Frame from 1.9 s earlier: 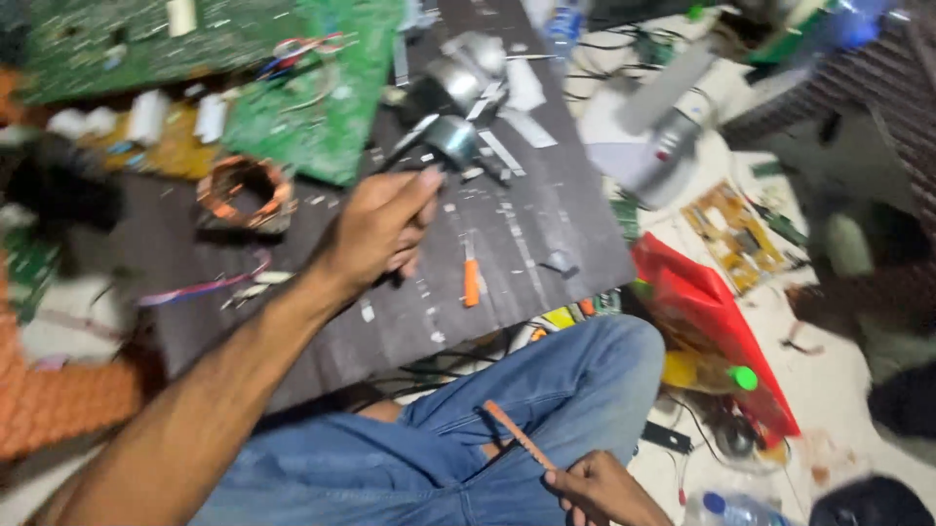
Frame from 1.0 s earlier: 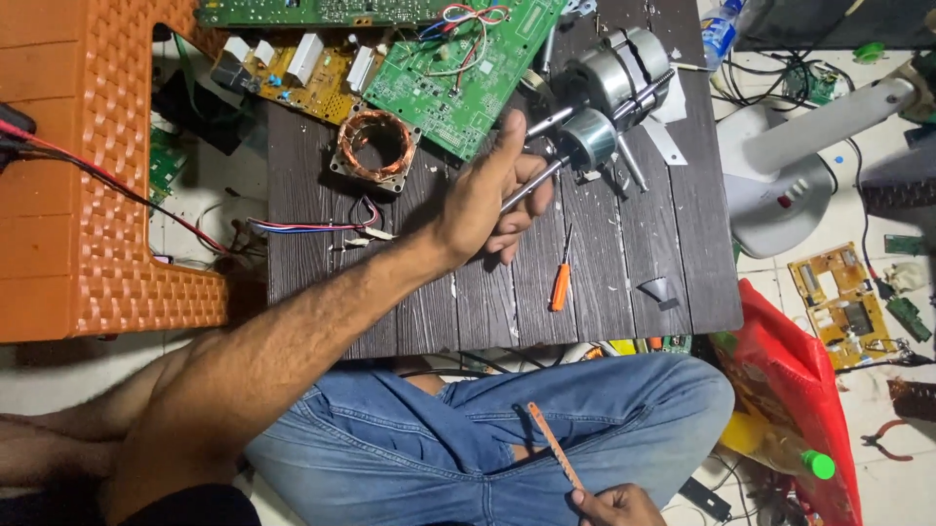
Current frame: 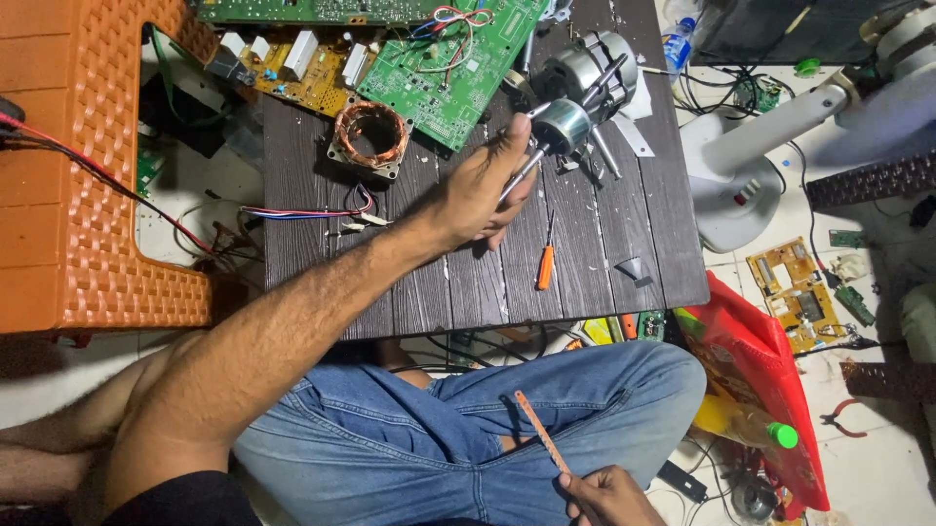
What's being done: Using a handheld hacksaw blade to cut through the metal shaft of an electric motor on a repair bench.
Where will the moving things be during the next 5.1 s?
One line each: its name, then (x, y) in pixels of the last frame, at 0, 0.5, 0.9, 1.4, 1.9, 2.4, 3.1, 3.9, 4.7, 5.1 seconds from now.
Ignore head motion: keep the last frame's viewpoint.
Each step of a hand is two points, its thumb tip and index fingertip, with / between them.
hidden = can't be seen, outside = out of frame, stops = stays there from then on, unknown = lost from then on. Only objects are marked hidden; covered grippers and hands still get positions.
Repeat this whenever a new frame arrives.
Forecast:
metal motor rotor with shaft: (562, 126) (575, 159) (582, 192) (588, 220) (588, 223) (582, 196) (574, 183) (578, 184) (579, 178) (583, 174)
orange hacksaw blade: (547, 441) (550, 446) (556, 452) stops
left hand: (511, 133)/(508, 204) (547, 215)/(512, 222) (541, 232)/(507, 238) (542, 251)/(511, 256) (544, 251)/(512, 256) (542, 224)/(522, 242) (537, 155)/(520, 218) (528, 202)/(533, 228) (520, 177)/(504, 206) (519, 163)/(491, 192)

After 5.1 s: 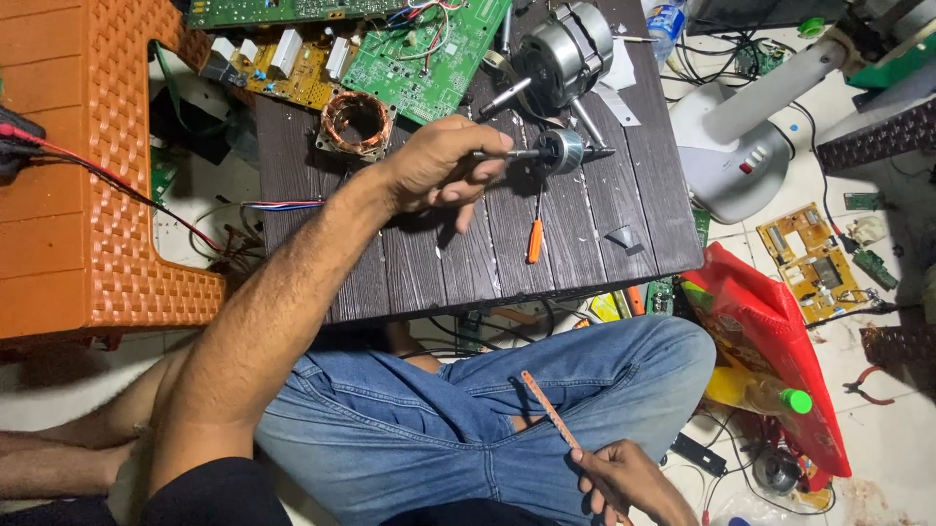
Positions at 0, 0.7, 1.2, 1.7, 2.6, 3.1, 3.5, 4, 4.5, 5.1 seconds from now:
metal motor rotor with shaft: (562, 150) (555, 136) (554, 134) (555, 130) (548, 168) (515, 192) (554, 208) (461, 156) (505, 173) (502, 184)
orange hacksaw blade: (569, 435) (571, 442) (571, 441) (574, 443) (611, 399) (581, 426) (560, 375) (666, 344) (623, 232) (585, 130)
left hand: (499, 145)/(474, 176) (488, 115)/(479, 154) (484, 113)/(473, 149) (479, 94)/(468, 148) (478, 156)/(432, 189) (464, 220)/(421, 240) (498, 228)/(475, 254) (518, 229)/(533, 228) (511, 230)/(517, 233) (504, 236)/(505, 233)
right hand: (572, 452)/(589, 494) (573, 453)/(589, 494) (575, 453)/(588, 493) (578, 452)/(591, 493) (623, 439)/(604, 420) (587, 427)/(557, 406) (577, 435)/(562, 411) (662, 428)/(669, 369) (672, 375)/(674, 323) (642, 217)/(630, 187)

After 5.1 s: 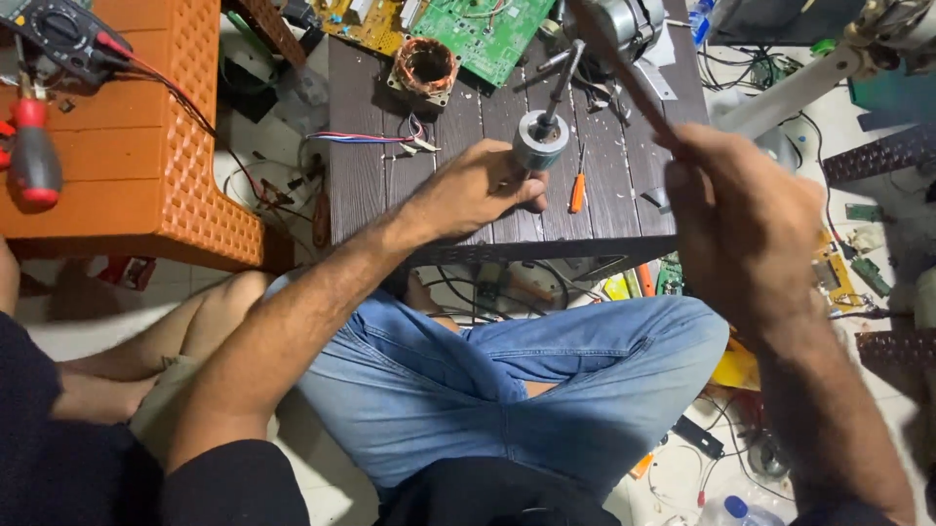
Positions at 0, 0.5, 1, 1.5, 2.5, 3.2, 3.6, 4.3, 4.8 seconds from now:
metal motor rotor with shaft: (541, 142) (545, 152) (544, 151) (547, 153) (575, 160) (569, 146) (571, 140) (565, 139) (558, 146)
orange hacksaw blade: (632, 80) (525, 111) (585, 100) (538, 112) (626, 116) (680, 120) (616, 112) (618, 128) (648, 131)
left hand: (538, 190)/(539, 189) (538, 191)/(530, 202) (538, 194)/(532, 197) (540, 197)/(520, 203) (532, 171)/(538, 172) (531, 166)/(542, 166) (535, 161)/(538, 175) (529, 154)/(527, 190) (512, 146)/(513, 202)
right hand: (674, 164)/(668, 133) (627, 171)/(621, 162) (647, 176)/(639, 148) (623, 197)/(617, 167) (657, 192)/(647, 166) (680, 182)/(650, 172) (626, 199)/(602, 202) (626, 205)/(600, 208) (646, 194)/(612, 198)

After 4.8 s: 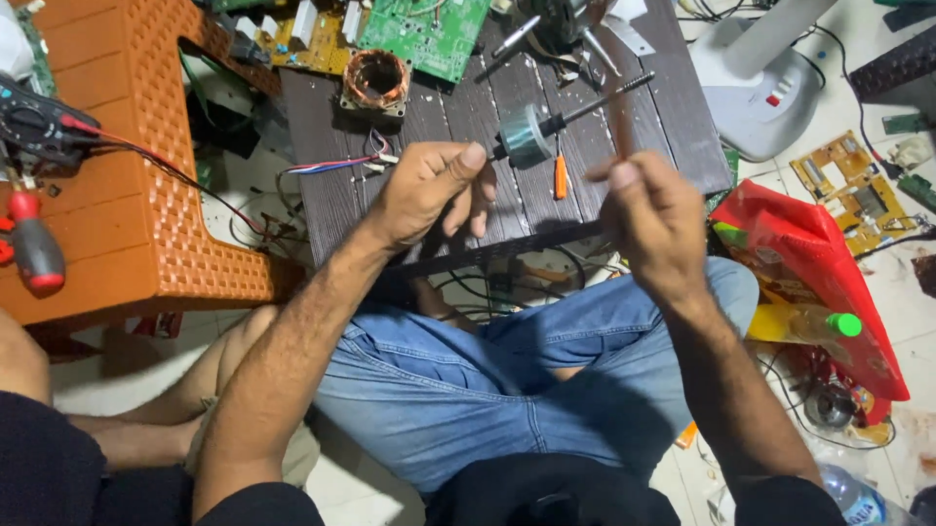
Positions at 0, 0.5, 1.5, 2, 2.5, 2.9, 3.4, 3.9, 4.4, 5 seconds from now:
metal motor rotor with shaft: (524, 136) (533, 160) (527, 163) (519, 166) (513, 168) (505, 164) (481, 96) (475, 110) (510, 121) (544, 137)
orange hacksaw blade: (617, 102) (655, 81) (621, 94) (604, 100) (596, 112) (554, 113) (595, 120) (617, 102) (674, 48) (748, 59)
small orange screwdriver: (560, 171) (560, 171) (560, 171) (560, 171) (560, 171) (560, 171) (560, 171) (589, 135) (642, 75) (655, 88)
left hand: (475, 145)/(489, 200) (480, 155)/(491, 216) (491, 172)/(489, 207) (484, 171)/(482, 210) (478, 171)/(480, 210) (473, 163)/(470, 207) (429, 121)/(461, 156) (431, 133)/(461, 168) (477, 149)/(486, 175) (503, 150)/(505, 171)
right hand: (624, 169)/(592, 177) (630, 160)/(591, 175) (569, 191)/(567, 219) (605, 204)/(567, 210) (594, 211)/(556, 225) (552, 219)/(525, 240) (583, 173)/(598, 182) (595, 154)/(608, 151) (655, 89)/(671, 93) (722, 66)/(718, 56)

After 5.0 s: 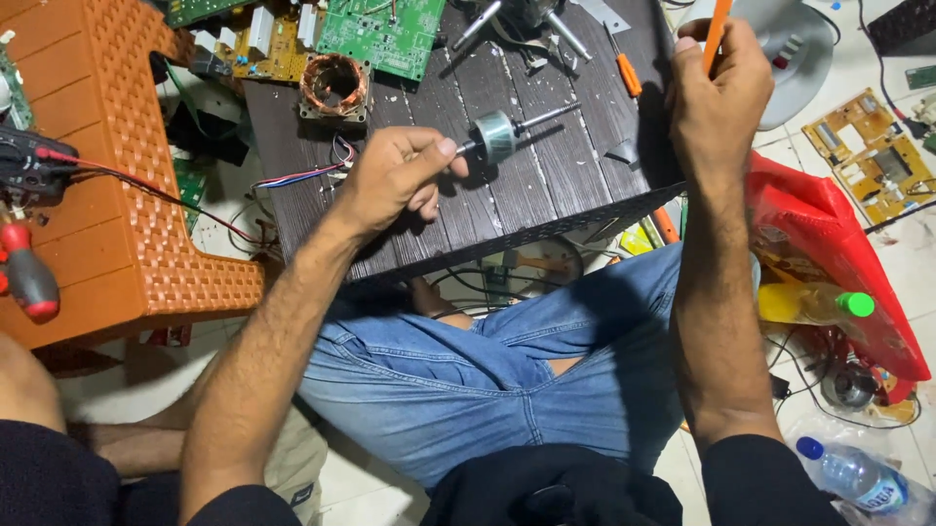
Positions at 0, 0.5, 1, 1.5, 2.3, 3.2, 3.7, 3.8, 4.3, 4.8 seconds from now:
metal motor rotor with shaft: (494, 136) (531, 90) (526, 100) (519, 83) (515, 68) (510, 69) (520, 95) (524, 97) (522, 103) (555, 104)
orange hacksaw blade: (717, 32) (728, 13) (742, 16) (742, 29) (723, 26) (712, 41) (710, 45) (710, 47) (706, 46) (707, 36)
left hand: (450, 153)/(458, 174) (492, 100)/(490, 126) (458, 85)/(487, 96) (460, 131)/(465, 123) (453, 79)/(454, 96) (438, 69)/(450, 106) (448, 72)/(452, 110) (458, 81)/(454, 117) (463, 85)/(451, 126) (494, 86)/(484, 123)
right hand: (688, 43)/(684, 32) (695, 41)/(688, 34) (710, 39)/(698, 30) (712, 44)/(700, 33) (686, 52)/(694, 18) stops

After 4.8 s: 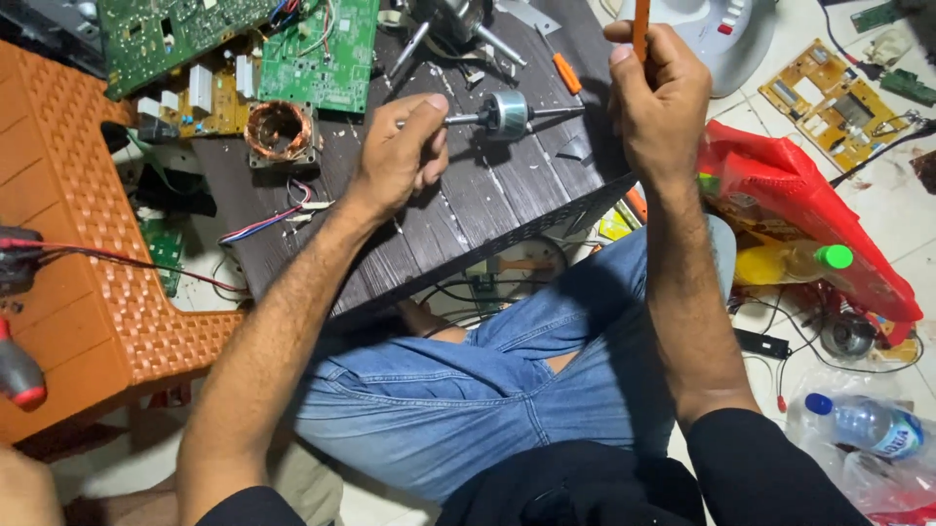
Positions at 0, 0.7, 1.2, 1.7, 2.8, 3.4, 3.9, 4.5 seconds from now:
metal motor rotor with shaft: (505, 115) (506, 120) (510, 119) (508, 120) (492, 117) (438, 112) stops
orange hacksaw blade: (641, 26) (611, 16) (619, 29) (583, 126) (444, 127) (386, 119) (388, 123) (414, 144)
left hand: (441, 108)/(438, 145) (423, 119)/(433, 163) (441, 114)/(438, 162) (433, 114)/(436, 165) (413, 122)/(421, 160) (349, 118)/(364, 164) (365, 125)/(371, 168) (352, 116)/(368, 168)
right hand: (620, 52)/(610, 29) (617, 41)/(597, 39) (619, 47)/(606, 47) (588, 208)/(610, 128) (501, 251)/(485, 182) (454, 250)/(440, 180) (467, 258)/(440, 185) (462, 257)/(459, 186)

